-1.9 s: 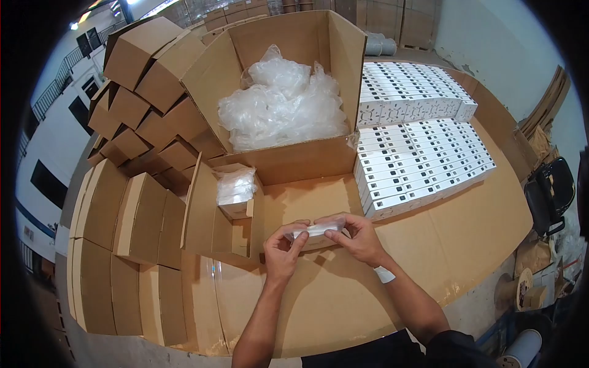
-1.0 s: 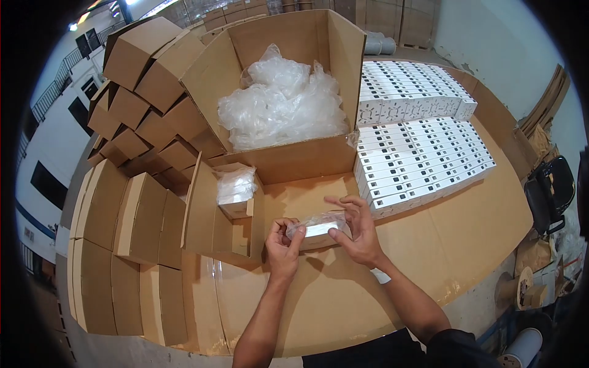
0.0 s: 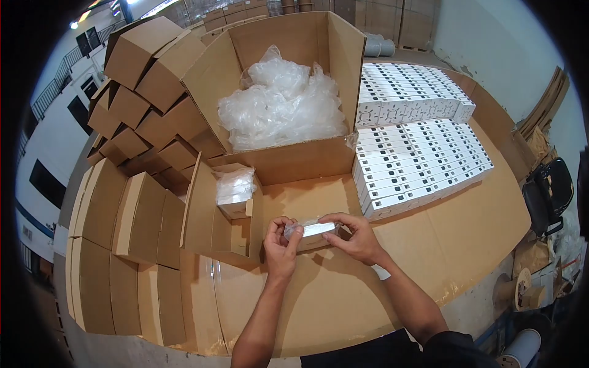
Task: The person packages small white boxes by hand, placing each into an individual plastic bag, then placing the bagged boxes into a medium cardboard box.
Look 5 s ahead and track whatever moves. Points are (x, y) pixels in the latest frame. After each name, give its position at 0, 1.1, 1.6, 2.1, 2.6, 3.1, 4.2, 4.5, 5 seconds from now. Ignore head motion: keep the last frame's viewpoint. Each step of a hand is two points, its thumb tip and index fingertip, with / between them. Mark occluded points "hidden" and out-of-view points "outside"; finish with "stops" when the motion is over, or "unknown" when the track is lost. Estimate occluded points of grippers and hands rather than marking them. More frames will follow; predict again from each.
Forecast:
small white box in clear plastic bag: (314, 233) (318, 231) (316, 232) (315, 232) (315, 232) (316, 233) (225, 199) (227, 199) (230, 201)
left hand: (302, 227)/(295, 222) (314, 244)/(315, 240) (306, 235)/(301, 230) (307, 233)/(300, 222) (309, 235)/(299, 221) (310, 235)/(299, 222) (307, 299)/(302, 284) stops
right hand: (329, 235)/(324, 221) (328, 235)/(324, 224) (326, 236)/(325, 225) (328, 235)/(324, 218) (330, 236)/(327, 208) (331, 236)/(327, 224) (253, 200)/(251, 186) (253, 199)/(253, 185) (251, 204)/(246, 190)

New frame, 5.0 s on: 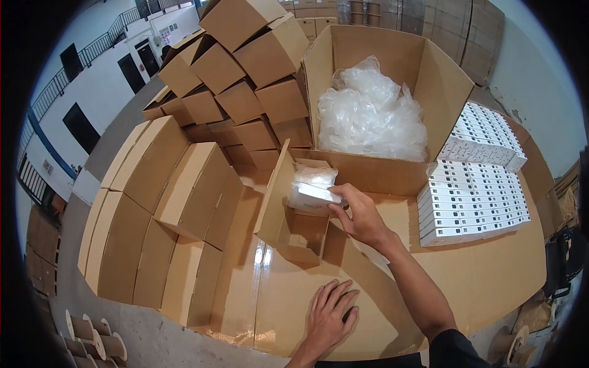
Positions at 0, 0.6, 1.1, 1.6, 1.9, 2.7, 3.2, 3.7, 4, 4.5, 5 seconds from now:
small white box in clear plastic bag: (316, 197) (305, 202) (307, 205) (313, 205) stops
small white box with red logo: (517, 162) (517, 162) (517, 162) (517, 162) (517, 162) (519, 167) (520, 170) (510, 176) (479, 182) (408, 207) (392, 216)
left hand: (357, 308)/(358, 292) (357, 308)/(358, 292) (358, 308)/(358, 293) (372, 297)/(369, 276) (391, 266)/(391, 245) unknown
right hand: (335, 205)/(335, 190) (325, 209)/(318, 199) (318, 211)/(320, 201) (418, 220)/(418, 195) (496, 189)/(497, 176) unknown

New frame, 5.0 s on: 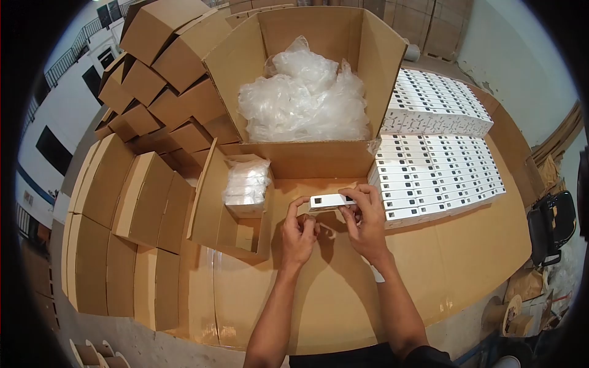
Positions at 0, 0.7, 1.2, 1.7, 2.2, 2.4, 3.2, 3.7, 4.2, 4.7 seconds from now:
clear plastic bag: hidden hidden hidden hidden (307, 51) (298, 56) outside (330, 218) (323, 233) (336, 238)
left hand: (312, 218)/(311, 200) (308, 207)/(306, 202) (313, 218)/(310, 204) (308, 222)/(299, 199) (298, 41)/(297, 33) (290, 47)/(289, 39) outside/(274, 3) (312, 222)/(316, 220) (298, 223)/(301, 226) (329, 234)/(320, 229)
right hand: (347, 208)/(347, 192) (345, 213)/(345, 202) (343, 218)/(350, 195) (344, 224)/(354, 196) (351, 227)/(357, 202) (351, 228)/(356, 204) (352, 227)/(358, 206) (360, 237)/(359, 229) (351, 238)/(355, 248) (356, 234)/(355, 239)

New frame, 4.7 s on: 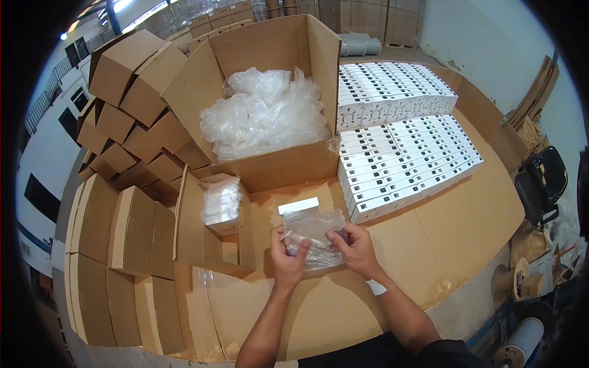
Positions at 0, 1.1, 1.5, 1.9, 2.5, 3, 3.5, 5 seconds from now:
small white box with red logo: (298, 208) (298, 208) (298, 208) (298, 208) (299, 208) (303, 193) (307, 189) (301, 212)
clear plastic bag: (314, 239) (308, 238) (310, 239) (308, 239) (300, 237) (298, 237) (300, 238) (300, 243)
left hand: (305, 236)/(296, 232) (319, 244)/(310, 237) (316, 244)/(310, 238) (314, 243)/(308, 238) (302, 239)/(299, 239) (301, 239)/(298, 239) (303, 240)/(300, 236) (295, 237)/(292, 227)
right hand: (331, 232)/(331, 237) (316, 228)/(313, 210) (307, 230)/(305, 219) (306, 227)/(303, 213) (324, 214)/(310, 197) (322, 204)/(324, 186) (327, 202)/(339, 192) (320, 209)/(326, 197)

